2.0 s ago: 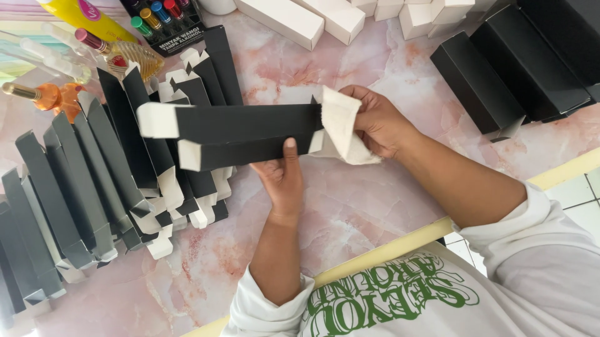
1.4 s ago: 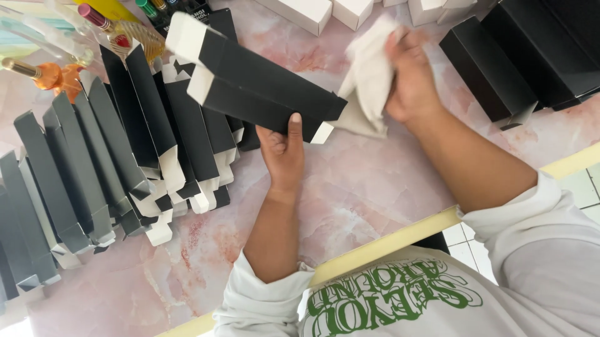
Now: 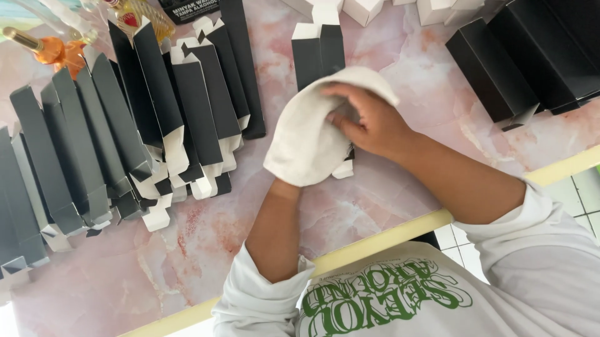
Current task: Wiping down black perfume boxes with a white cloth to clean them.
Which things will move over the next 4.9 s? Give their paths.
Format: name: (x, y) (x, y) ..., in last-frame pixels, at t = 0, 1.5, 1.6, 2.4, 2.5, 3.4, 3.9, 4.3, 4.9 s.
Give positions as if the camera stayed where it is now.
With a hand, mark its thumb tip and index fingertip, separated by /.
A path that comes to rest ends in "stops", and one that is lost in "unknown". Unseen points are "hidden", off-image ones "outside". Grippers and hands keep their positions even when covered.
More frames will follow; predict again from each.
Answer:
flattened black perfume box: (323, 70) (337, 74) (345, 79) (358, 73) (344, 80) (371, 71) (363, 67) (363, 67) (362, 113)
white cloth: (314, 126) (357, 128) (362, 118) (422, 36) (387, 55) (386, 114) (376, 103) (376, 103) (383, 76)
left hand: (304, 117)/(299, 93) (314, 114)/(307, 90) (318, 117)/(312, 95) (333, 123)/(320, 102) (329, 116)/(317, 99) (346, 134)/(324, 87) (338, 126)/(335, 112) (337, 129)/(333, 111) (352, 136)/(347, 114)
right hand: (330, 119)/(327, 90) (348, 126)/(344, 103) (351, 122)/(347, 98) (372, 100)/(368, 70) (361, 106)/(356, 75) (347, 119)/(339, 82) (348, 129)/(337, 88) (349, 123)/(338, 79) (363, 118)/(347, 69)

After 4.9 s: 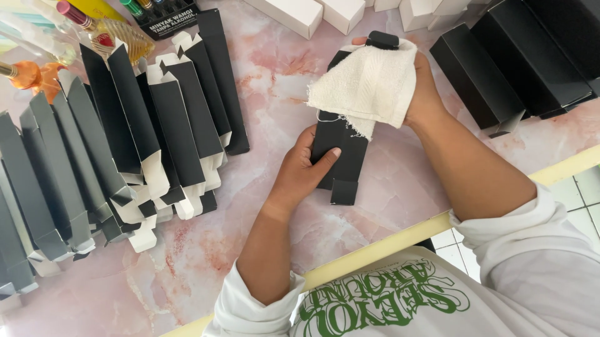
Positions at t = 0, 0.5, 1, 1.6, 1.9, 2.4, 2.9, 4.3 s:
flattened black perfume box: (347, 126) (284, 99) (330, 121) (349, 139) (278, 98) (331, 121) (338, 116) (241, 154)
white cloth: (367, 86) (427, 37) (360, 102) (386, 67) (361, 112) (360, 102) (379, 74) (373, 98)
left hand: (337, 151)/(332, 128) (295, 138)/(282, 121) (325, 155)/(321, 134) (326, 160)/(339, 149) (292, 127)/(284, 121) (333, 145)/(328, 141) (334, 145)/(324, 146) (275, 137)/(265, 123)
right hand: (349, 130)/(331, 79) (370, 117)/(350, 60) (352, 85)/(360, 35) (381, 56)/(378, 19) (361, 99)/(335, 61) (357, 76)/(367, 29) (375, 56)/(380, 22) (351, 113)/(342, 90)

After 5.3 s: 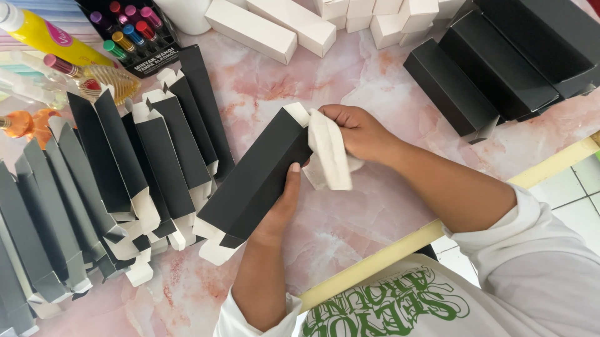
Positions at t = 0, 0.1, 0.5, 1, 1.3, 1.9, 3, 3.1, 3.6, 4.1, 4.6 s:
flattened black perfume box: (255, 178) (253, 178) (253, 180) (249, 162) (244, 150) (204, 136) (242, 125) (244, 127) (320, 146) (277, 134) (260, 142)
white cloth: (328, 152) (325, 149) (336, 133) (344, 172) (347, 172) (343, 107) (324, 168) (326, 173) (347, 130) (325, 123) (350, 109)
left hand: (295, 173)/(270, 157) (296, 174)/(272, 160) (296, 167)/(282, 159) (285, 176)/(269, 153) (285, 166)/(269, 143) (245, 161)/(219, 143) (256, 157)/(256, 144) (252, 160)/(253, 146) (310, 180)/(318, 157) (306, 168)/(290, 147) (276, 182)/(239, 167)
right hand: (313, 131)/(309, 130) (315, 132)/(311, 132) (327, 125)/(312, 122) (325, 161)/(305, 152) (320, 158)/(309, 151) (325, 136)/(320, 130) (320, 162)/(316, 161) (321, 159)/(314, 160) (333, 104)/(331, 96) (349, 82)/(347, 73) (379, 69)/(364, 74)

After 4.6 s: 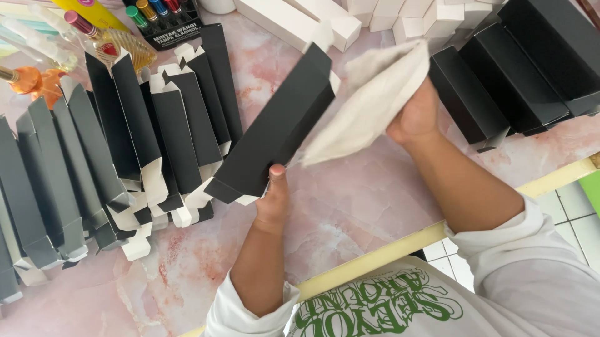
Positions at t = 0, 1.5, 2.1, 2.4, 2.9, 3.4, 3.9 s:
flattened black perfume box: (275, 126) (295, 130) (283, 155) (283, 154) (277, 154) (307, 142) (336, 89)
white cloth: (370, 101) (376, 101) (357, 135) (357, 135) (367, 110) (343, 146) (357, 116)
left hand: (285, 168)/(251, 149) (283, 164)/(263, 142) (314, 151)/(304, 135) (313, 151)/(304, 141) (295, 151)/(287, 141) (327, 152)/(312, 127) (313, 150)/(317, 147)
right hand: (404, 65)/(389, 69) (371, 86)/(366, 74) (348, 113)/(342, 106) (353, 111)/(347, 108) (365, 88)/(358, 84) (343, 144)/(327, 133) (340, 110)/(344, 97)

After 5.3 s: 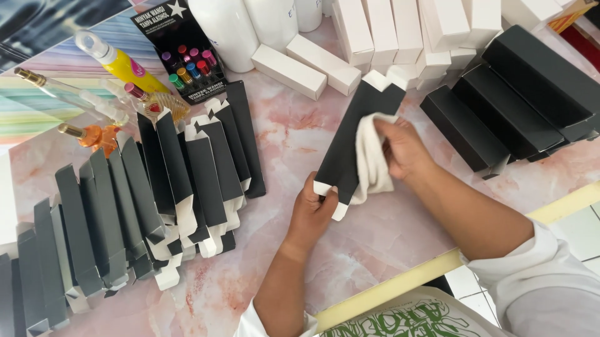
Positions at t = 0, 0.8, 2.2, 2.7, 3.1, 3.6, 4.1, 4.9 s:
flattened black perfume box: (356, 140) (349, 140) (343, 141) (352, 149) (340, 138) (335, 134) (348, 143) (316, 124)
white cloth: (372, 154) (358, 184) (351, 175) (376, 144) (356, 169) (345, 186) (363, 158) (352, 152)
left hand: (331, 193)/(335, 191) (331, 187)/(332, 182) (327, 187)/(331, 188) (335, 190)/(336, 189) (329, 184)/(328, 183) (321, 180)/(319, 179) (331, 187)/(329, 185) (306, 179)/(317, 166)
right hand: (367, 126)/(369, 119) (345, 155)/(348, 142) (344, 155)/(343, 142) (373, 111)/(375, 101) (350, 154)/(351, 142) (334, 175)/(333, 161) (359, 133)/(362, 120) (353, 140)/(349, 130)

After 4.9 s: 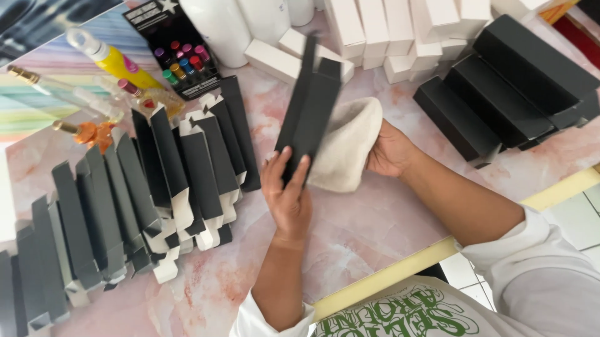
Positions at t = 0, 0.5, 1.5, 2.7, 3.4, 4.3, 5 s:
flattened black perfume box: (307, 117) (341, 111) (343, 145) (342, 170) (337, 156) (320, 161) (320, 159)
white cloth: (345, 145) (350, 153) (376, 151) (361, 138) (379, 118) (325, 132) (308, 144)
left hand: (299, 172)/(309, 159) (322, 176)/(298, 156) (334, 192)/(339, 177) (329, 185)/(348, 177) (330, 177)/(316, 160) (327, 224)/(325, 202) (327, 226)/(323, 210)
right hand: (346, 133)/(342, 123) (339, 145)/(344, 129) (360, 118)/(364, 106) (359, 119)/(359, 118) (373, 102)/(379, 88) (326, 137)/(318, 130) (300, 158)/(307, 153)

